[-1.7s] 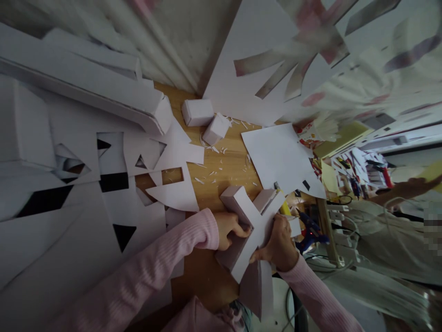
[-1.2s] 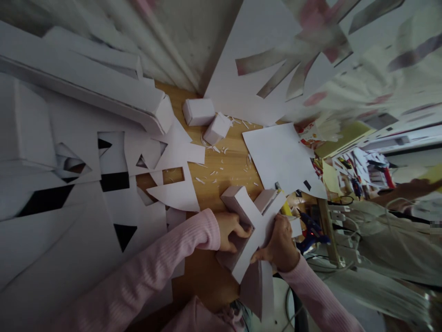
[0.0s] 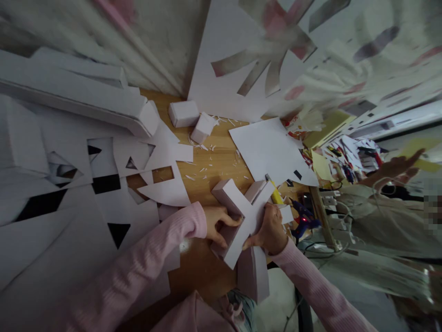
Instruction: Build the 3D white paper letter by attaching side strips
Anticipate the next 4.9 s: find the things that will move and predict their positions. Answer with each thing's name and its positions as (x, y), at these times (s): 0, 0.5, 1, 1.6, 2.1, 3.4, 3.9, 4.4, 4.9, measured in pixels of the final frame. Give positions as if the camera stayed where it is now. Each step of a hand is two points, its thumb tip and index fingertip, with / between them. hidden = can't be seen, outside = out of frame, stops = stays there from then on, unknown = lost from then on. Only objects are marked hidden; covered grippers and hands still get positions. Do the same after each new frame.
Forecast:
left hand: (222, 247)/(242, 224) (219, 248)/(238, 221) (226, 251)/(237, 220) (227, 251)/(236, 220) (225, 251)/(236, 222) (231, 247)/(238, 222) (231, 241)/(238, 224) (224, 233)/(242, 225) (222, 232)/(240, 224)
right hand: (236, 240)/(259, 202) (233, 236)/(257, 203) (232, 236)/(255, 204) (232, 228)/(253, 201) (232, 226)/(255, 201) (227, 225)/(251, 201) (227, 223)/(251, 201) (232, 233)/(254, 203) (236, 241)/(257, 205)

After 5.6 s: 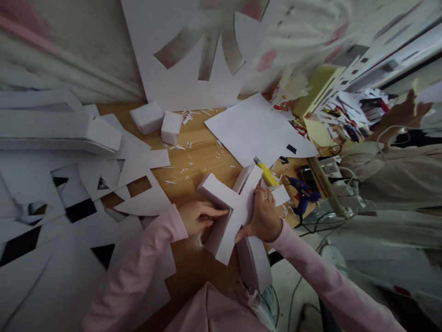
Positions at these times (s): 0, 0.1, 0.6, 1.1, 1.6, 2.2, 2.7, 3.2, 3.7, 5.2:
3D white paper character: (240, 207) (240, 207) (240, 207) (240, 207) (240, 207) (242, 206) (241, 207) (241, 207) (237, 207) (272, 221)
left hand: (212, 223)/(230, 211) (212, 223)/(227, 210) (223, 213)/(226, 214) (219, 222)/(231, 218) (219, 224)/(230, 215) (209, 231)/(231, 210) (207, 228)/(231, 213) (214, 230)/(234, 214) (218, 239)/(214, 204) (236, 228)/(244, 208)
right hand: (230, 238)/(248, 192) (230, 238)/(248, 191) (230, 231)/(249, 192) (230, 235)/(249, 192) (229, 235)/(248, 191) (229, 235)/(247, 191) (229, 236)/(246, 190) (228, 235)/(247, 191) (231, 210)/(247, 197) (319, 222)/(321, 208)

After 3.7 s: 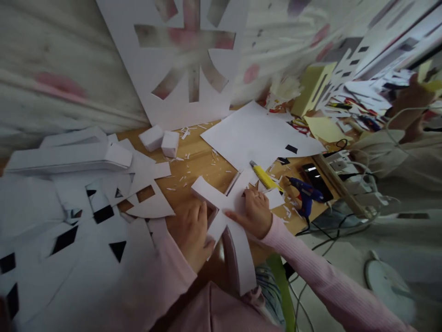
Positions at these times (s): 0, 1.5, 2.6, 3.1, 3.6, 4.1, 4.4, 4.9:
3D white paper character: (228, 207) (242, 213) (219, 205) (215, 202) (213, 202) (216, 204) (218, 206) (237, 207)
left hand: (209, 237)/(206, 205) (213, 221)/(219, 203) (185, 226)/(169, 197) (198, 212)/(166, 186) (199, 213)/(173, 185) (180, 211)/(183, 206) (185, 217)/(179, 201) (205, 228)/(191, 204)
right hand: (223, 211)/(240, 198) (283, 212)/(279, 198) (246, 228)/(242, 217) (202, 216)/(207, 185) (205, 212)/(203, 190) (252, 216)/(249, 193) (236, 254)/(231, 246) (247, 257)/(258, 230)

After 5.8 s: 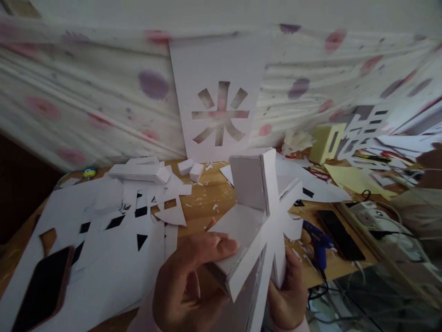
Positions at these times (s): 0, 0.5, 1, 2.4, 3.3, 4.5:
3D white paper character: (269, 221) (265, 218) (246, 211) (237, 206) (249, 203) (245, 200)
left hand: (235, 279)/(215, 239) (226, 269)/(228, 250) (210, 226)/(200, 201) (211, 215)/(211, 219) (209, 202)/(201, 210) (204, 204)/(199, 209)
right hand: (262, 266)/(278, 248) (260, 269)/(276, 250) (261, 268)/(278, 250) (254, 252)/(263, 239) (261, 256)/(272, 243) (256, 258)/(268, 246)

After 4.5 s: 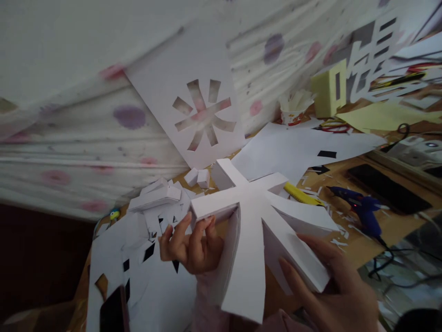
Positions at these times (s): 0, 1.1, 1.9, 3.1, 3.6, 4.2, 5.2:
3D white paper character: (251, 198) (261, 200) (233, 216) (241, 215) (242, 227) (251, 211) (250, 218)
left hand: (209, 219)/(207, 225) (232, 223)/(235, 227) (231, 281)/(236, 289) (222, 227)/(230, 215) (221, 228)/(228, 214) (273, 229)/(262, 211) (270, 228)/(270, 223)
right hand: (286, 257)/(297, 237) (292, 244)/(308, 228) (269, 269)/(268, 246) (372, 230)/(371, 219) (285, 243)/(277, 208) (278, 237)/(279, 222) (275, 229)/(277, 229)

